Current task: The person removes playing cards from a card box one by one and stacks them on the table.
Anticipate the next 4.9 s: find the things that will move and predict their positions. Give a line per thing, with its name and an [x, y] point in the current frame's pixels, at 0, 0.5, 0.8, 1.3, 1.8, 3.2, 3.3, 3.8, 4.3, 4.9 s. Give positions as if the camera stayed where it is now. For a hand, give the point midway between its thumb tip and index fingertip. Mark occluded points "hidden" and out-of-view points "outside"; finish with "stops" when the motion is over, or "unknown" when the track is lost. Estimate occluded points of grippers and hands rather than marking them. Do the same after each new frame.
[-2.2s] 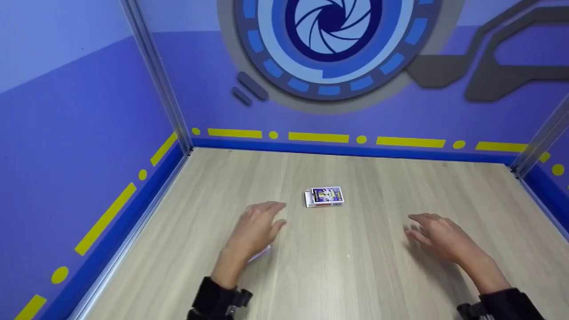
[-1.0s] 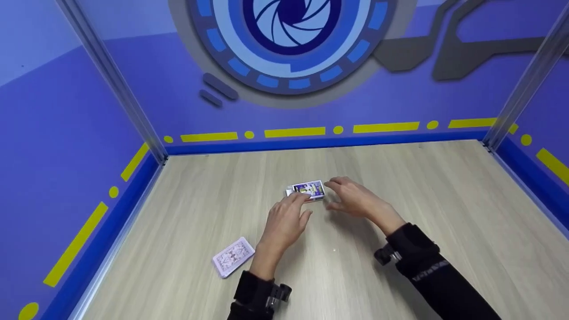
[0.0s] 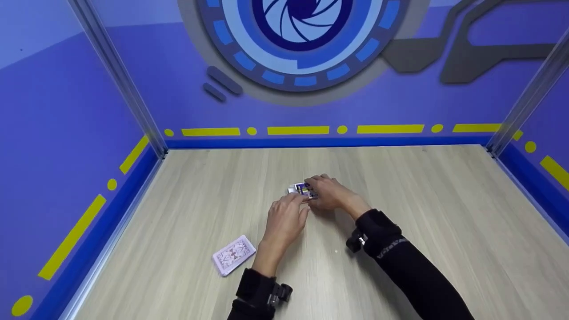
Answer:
purple card box: [306, 190] [317, 195] [334, 197] [347, 209] [330, 211] [335, 205] [335, 205] [333, 207] [331, 210] [334, 212]
left hand: [311, 206] [309, 203] [322, 200] [329, 205] [313, 207] [309, 203] [310, 203] [305, 202] stops
right hand: [310, 194] [323, 198] [338, 201] [348, 212] [332, 215] [335, 209] [335, 209] [334, 211] [331, 213] [332, 215]

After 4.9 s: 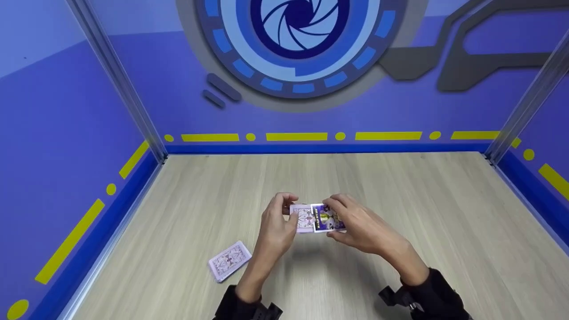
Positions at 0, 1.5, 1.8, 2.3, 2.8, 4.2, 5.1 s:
purple card box: [329, 218] [341, 206] [342, 207] [340, 208] [340, 208] [338, 211] [315, 225]
pink-backed playing card: [302, 219] [245, 224] [239, 232] [236, 246] [237, 252] [238, 252] [220, 264]
left hand: [300, 211] [250, 224] [244, 235] [240, 249] [240, 257] [240, 260] [279, 232]
right hand: [328, 222] [344, 211] [344, 211] [343, 213] [343, 214] [340, 217] [317, 228]

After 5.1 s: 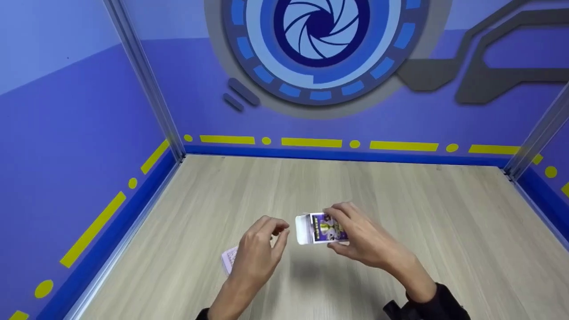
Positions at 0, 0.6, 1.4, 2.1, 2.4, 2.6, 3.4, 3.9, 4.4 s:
purple card box: [326, 228] [316, 243] [315, 246] [315, 244] [319, 240] [323, 237] [325, 232] [337, 223] [328, 232]
pink-backed playing card: hidden hidden hidden [294, 243] [293, 238] [291, 237] [276, 234] [242, 239] [245, 244]
left hand: [291, 232] [300, 239] [301, 242] [295, 240] [292, 233] [290, 234] [279, 239] [244, 245] [246, 251]
right hand: [328, 231] [315, 248] [315, 251] [315, 250] [317, 245] [321, 242] [327, 238] [339, 229] [331, 237]

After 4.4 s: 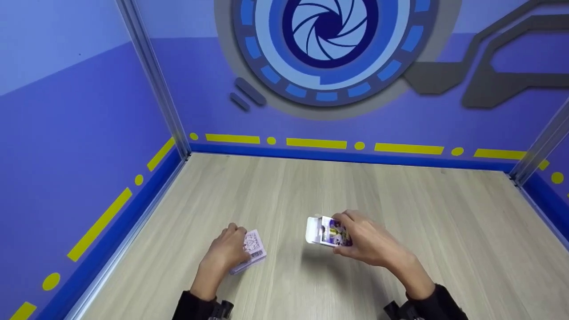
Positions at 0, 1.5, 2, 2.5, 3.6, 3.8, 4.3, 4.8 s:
purple card box: [333, 232] [332, 234] [333, 232] [335, 228] [322, 242] [319, 245] [315, 248] [319, 244]
left hand: [251, 249] [251, 254] [251, 255] [259, 235] [306, 243] [305, 245] [302, 248] [300, 242]
right hand: [336, 238] [335, 240] [336, 239] [337, 235] [320, 246] stops

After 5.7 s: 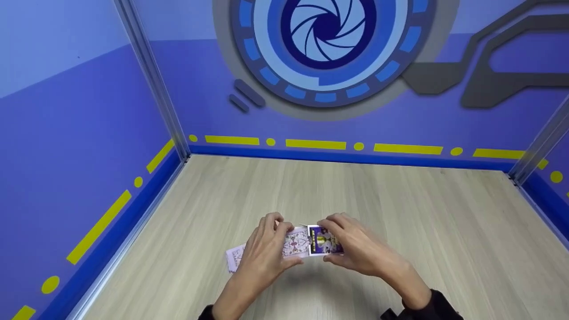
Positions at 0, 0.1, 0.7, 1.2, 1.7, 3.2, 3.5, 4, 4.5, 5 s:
purple card box: [325, 240] [324, 241] [328, 236] [343, 222] [340, 224] stops
pink-backed playing card: [294, 242] [295, 242] [292, 238] [257, 228] [269, 240] [265, 250] [263, 251] [259, 253] [255, 254] [253, 253]
left hand: [301, 247] [301, 247] [294, 241] [260, 231] [272, 241] [269, 255] [264, 257] [260, 260] [256, 261] [251, 260]
right hand: [323, 244] [323, 245] [327, 240] [344, 227] [341, 229] stops

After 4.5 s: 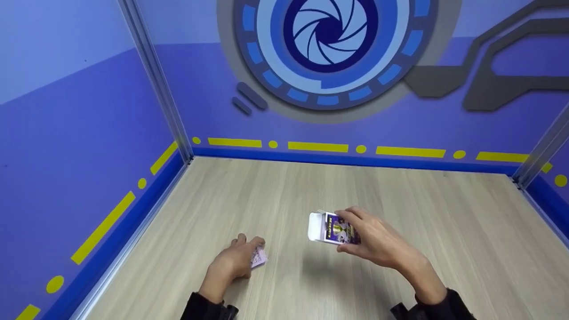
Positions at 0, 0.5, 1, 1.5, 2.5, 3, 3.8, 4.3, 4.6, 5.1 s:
purple card box: [339, 228] [339, 229] [338, 229] [333, 233] [322, 247] [328, 240] [330, 238] [336, 231] stops
pink-backed playing card: [256, 256] [255, 255] [253, 255] [242, 256] [242, 256] [242, 256] [242, 256] [242, 256] hidden hidden
pink-backed playing card: hidden hidden hidden hidden hidden [301, 240] [295, 238] [255, 226] [247, 244] [253, 252]
left hand: [257, 263] [253, 262] [251, 259] [293, 233] [307, 245] [301, 235] [300, 240] [261, 230] [249, 249] [255, 259]
right hand: [339, 234] [339, 234] [338, 235] [333, 238] [323, 252] [328, 244] [328, 243] [336, 236] stops

